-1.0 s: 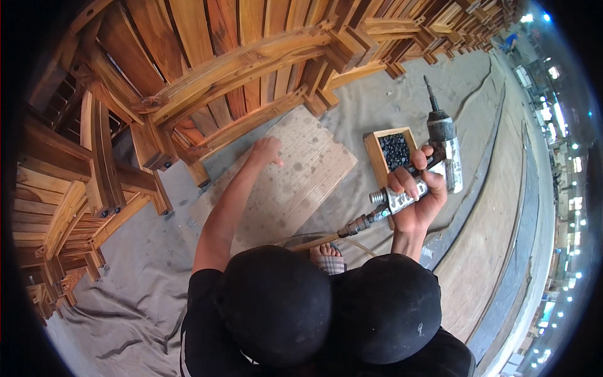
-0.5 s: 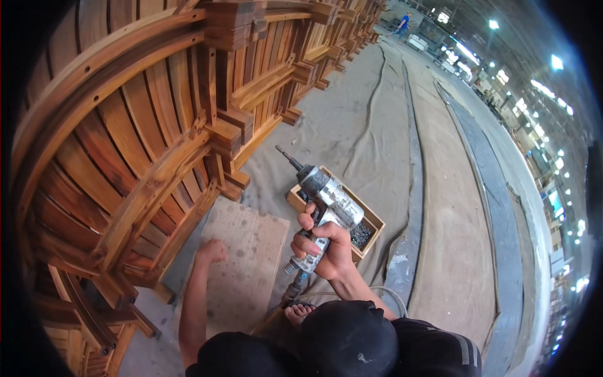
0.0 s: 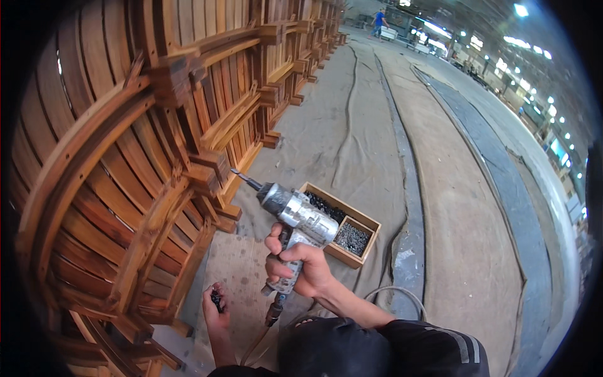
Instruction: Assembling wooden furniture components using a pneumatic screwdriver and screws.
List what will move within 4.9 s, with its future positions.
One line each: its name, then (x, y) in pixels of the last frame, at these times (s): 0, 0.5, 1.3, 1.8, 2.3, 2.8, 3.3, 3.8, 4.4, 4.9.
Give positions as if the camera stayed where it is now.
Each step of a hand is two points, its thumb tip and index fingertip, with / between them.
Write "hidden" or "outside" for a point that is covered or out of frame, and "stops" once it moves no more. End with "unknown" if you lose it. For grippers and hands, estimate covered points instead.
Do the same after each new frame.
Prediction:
silver pneumatic screwdriver with air hose: (300, 219) (267, 210) (263, 251) (240, 274) (238, 279) (246, 272) (257, 270) (253, 271) (256, 267) (262, 264)
handful of black plastic caps: (217, 300) (176, 291) (129, 279) (129, 295) (124, 300) (120, 279) (139, 284) (136, 276) (163, 282) (170, 292)
small silver screw: hidden hidden (133, 243) (131, 257) (130, 262) (153, 257) (166, 247) (165, 250) (175, 244) (181, 236)
left hand: (209, 287)/(217, 285) (173, 264)/(180, 256) (120, 242)/(134, 236) (119, 253)/(131, 243) (118, 256)/(131, 249) (141, 252)/(157, 246) (151, 248)/(170, 240) (153, 245)/(168, 242) (180, 256)/(189, 237) (169, 268)/(183, 259)
right hand: (287, 256)/(277, 234) (255, 269)/(232, 236) (256, 300)/(244, 284) (237, 318)/(229, 311) (237, 321)/(227, 314) (250, 322)/(230, 303) (256, 319)/(240, 296) (253, 319)/(241, 306) (263, 314)/(246, 297) (266, 311)/(250, 291)

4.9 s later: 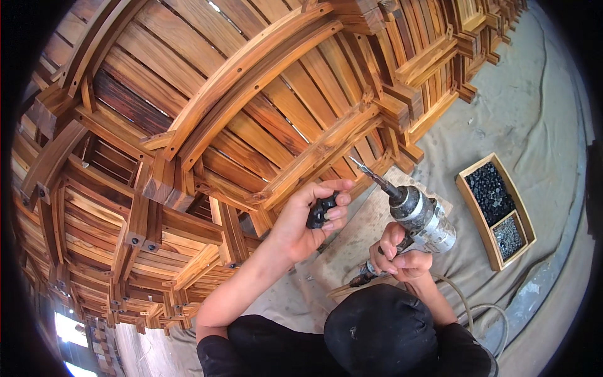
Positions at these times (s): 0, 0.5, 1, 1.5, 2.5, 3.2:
silver pneumatic screwdriver with air hose: (422, 221) (421, 221) (417, 220) (412, 220) (408, 220) (395, 220)
handful of black plastic caps: (321, 210) (318, 199) (311, 191) (309, 191) (311, 190) (300, 184)
small silver screw: (355, 162) (352, 161) (346, 165) (340, 167) (333, 168) (315, 172)
left hand: (331, 188)/(349, 184) (327, 170)/(342, 175) (310, 156)/(324, 171) (308, 159)/(318, 172) (310, 158)/(326, 167) (300, 149)/(317, 165)
right hand: (399, 267)/(397, 241) (399, 267)/(397, 241) (397, 267)/(392, 241) (394, 266)/(387, 240) (391, 267)/(385, 240) (382, 262)/(371, 239)

